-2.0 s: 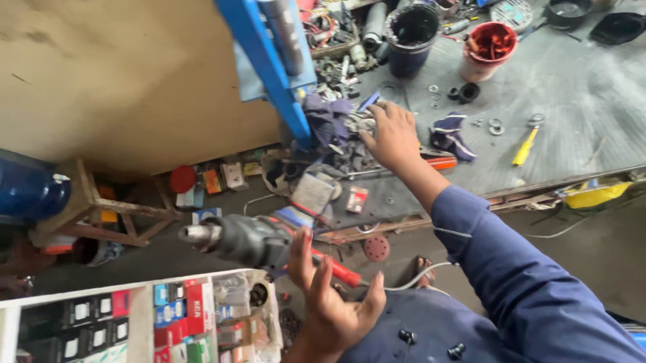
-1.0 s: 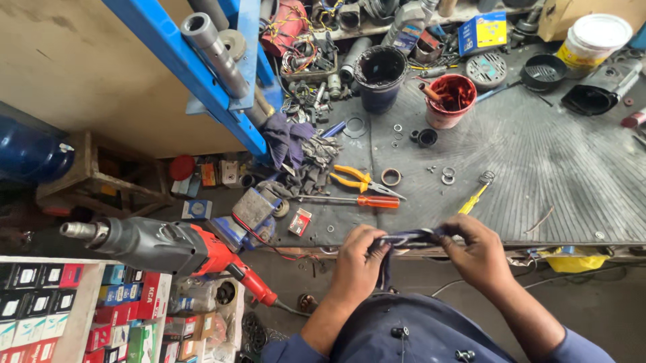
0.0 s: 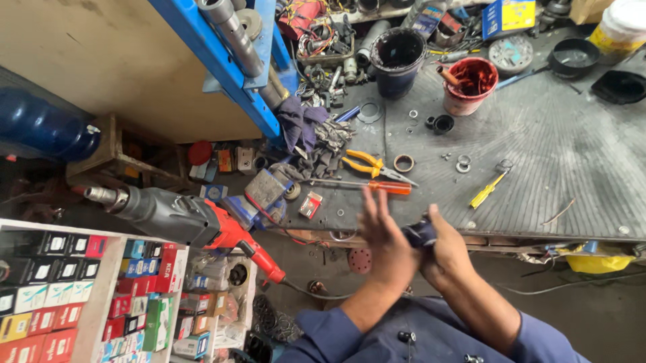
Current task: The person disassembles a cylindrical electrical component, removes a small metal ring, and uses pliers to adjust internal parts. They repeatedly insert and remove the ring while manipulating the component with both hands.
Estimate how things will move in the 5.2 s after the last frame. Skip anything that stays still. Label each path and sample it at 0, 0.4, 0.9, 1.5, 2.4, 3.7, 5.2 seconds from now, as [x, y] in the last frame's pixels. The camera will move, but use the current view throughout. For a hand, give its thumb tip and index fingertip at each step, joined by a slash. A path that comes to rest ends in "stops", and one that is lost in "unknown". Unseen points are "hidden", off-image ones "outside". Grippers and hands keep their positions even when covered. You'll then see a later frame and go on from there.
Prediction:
dark blue striped rag: [420, 234] [424, 248] [430, 267] [451, 231] [624, 212] hidden [363, 159]
yellow-handled long-nose pliers: [376, 168] [376, 168] [376, 168] [376, 168] [376, 168] [346, 234] [254, 259]
left hand: [424, 222]/[379, 189] [427, 262]/[432, 237] [395, 226]/[441, 230] [483, 289]/[466, 211] [449, 252]/[467, 245] [245, 282]/[243, 258] [124, 223]/[125, 183]
right hand: [432, 204]/[418, 211] [473, 206]/[409, 217] [423, 265]/[424, 234] [478, 195]/[454, 217] outside/[597, 200] [312, 249]/[313, 241] [240, 295]/[247, 262]

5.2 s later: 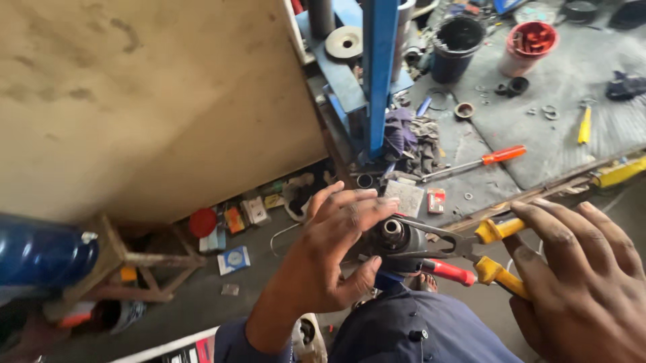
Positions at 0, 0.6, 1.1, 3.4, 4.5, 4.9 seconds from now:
yellow-handled long-nose pliers: [482, 252] [483, 260] [472, 243] hidden hidden hidden
left hand: [375, 262]/[387, 208] [431, 213]/[435, 160] [389, 243]/[382, 181] [369, 258]/[345, 243] [369, 249]/[386, 249] [376, 256]/[402, 242]
right hand: [518, 286]/[516, 247] [508, 292]/[516, 255] [504, 282]/[499, 237] [478, 177]/[489, 162] [469, 241]/[462, 221] [468, 243]/[463, 224]

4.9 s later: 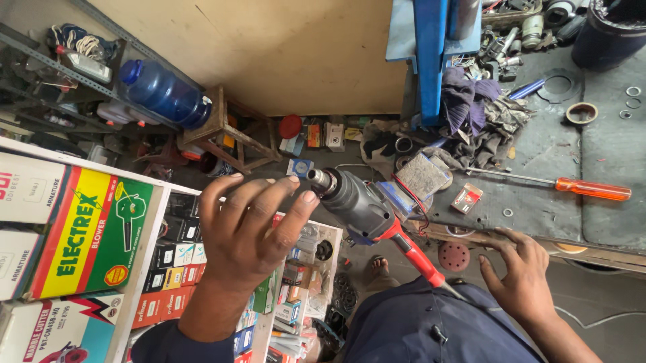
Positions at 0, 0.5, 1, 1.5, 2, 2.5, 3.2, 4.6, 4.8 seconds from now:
yellow-handled long-nose pliers: hidden hidden hidden hidden outside outside hidden [99, 246] [102, 246]
left hand: [306, 202]/[308, 197] [306, 198]/[319, 179] [321, 195]/[335, 182] [314, 191]/[327, 195] [315, 201]/[320, 197] [313, 209]/[314, 195] [296, 193]/[270, 176] [304, 187]/[279, 137] [308, 191]/[282, 137]
right hand: [481, 261]/[488, 240] [481, 262]/[485, 242] [473, 258]/[476, 238] [469, 257]/[468, 238] [489, 262]/[493, 244] outside [495, 212]/[488, 188] [211, 309]/[260, 245] [221, 309]/[259, 239]

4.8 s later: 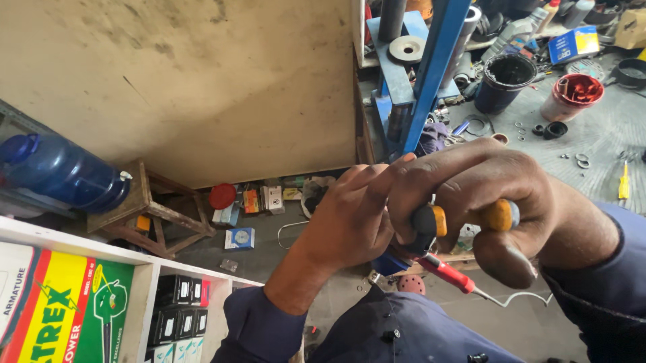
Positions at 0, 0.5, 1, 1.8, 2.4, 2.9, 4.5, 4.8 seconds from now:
yellow-handled long-nose pliers: [454, 219] [473, 173] [496, 159] [569, 176] [512, 186] hidden [548, 165] [499, 188]
left hand: [395, 211]/[407, 152] [407, 214]/[410, 166] [411, 214]/[409, 149] [405, 212]/[400, 161] [387, 221]/[341, 153] [388, 218]/[349, 149] stops
right hand: [520, 274]/[451, 233] [492, 216]/[456, 191] [544, 165]/[464, 169] [574, 170]/[563, 168] [484, 201]/[494, 187] [478, 195]/[491, 186] [561, 142]/[567, 163] [570, 184]/[572, 217]

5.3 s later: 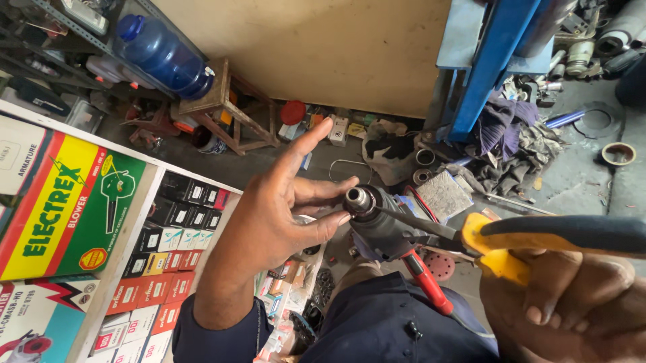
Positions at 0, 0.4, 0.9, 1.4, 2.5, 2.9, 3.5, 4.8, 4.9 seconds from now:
yellow-handled long-nose pliers: [482, 244] [477, 250] [470, 253] [468, 247] [453, 243] [451, 215] [472, 231] [467, 249] [466, 247]
left hand: [342, 219]/[323, 118] [342, 217]/[324, 119] [342, 219]/[323, 120] [344, 219]/[324, 118] [347, 218]/[352, 141] [347, 219]/[360, 176] [347, 219]/[368, 173] [347, 221]/[371, 177] [347, 221]/[370, 178]
right hand: [597, 300]/[571, 319] [610, 317]/[576, 324] [593, 306]/[568, 323] [607, 316]/[579, 332] [545, 292]/[570, 314] [530, 262]/[574, 300] [627, 318]/[597, 324] [536, 349]/[562, 327] [541, 350]/[569, 326]

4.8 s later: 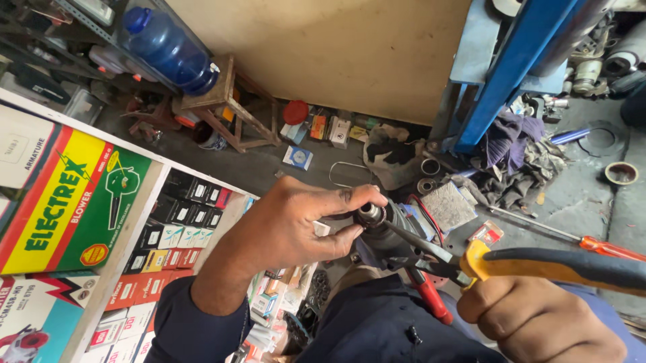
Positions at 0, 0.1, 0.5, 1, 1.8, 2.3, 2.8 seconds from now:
yellow-handled long-nose pliers: [474, 266] [473, 264] [469, 255] [461, 233] [466, 237] [473, 243] [473, 234]
left hand: [356, 233]/[383, 191] [356, 232]/[383, 191] [356, 235]/[382, 193] [358, 233]/[384, 192] [357, 234]/[385, 192] [356, 231]/[377, 175] [373, 216]/[369, 190]
right hand: outside/[566, 348] outside/[573, 348] outside/[609, 339] outside/[617, 335] [563, 359]/[617, 336] outside/[616, 348] outside/[611, 350]

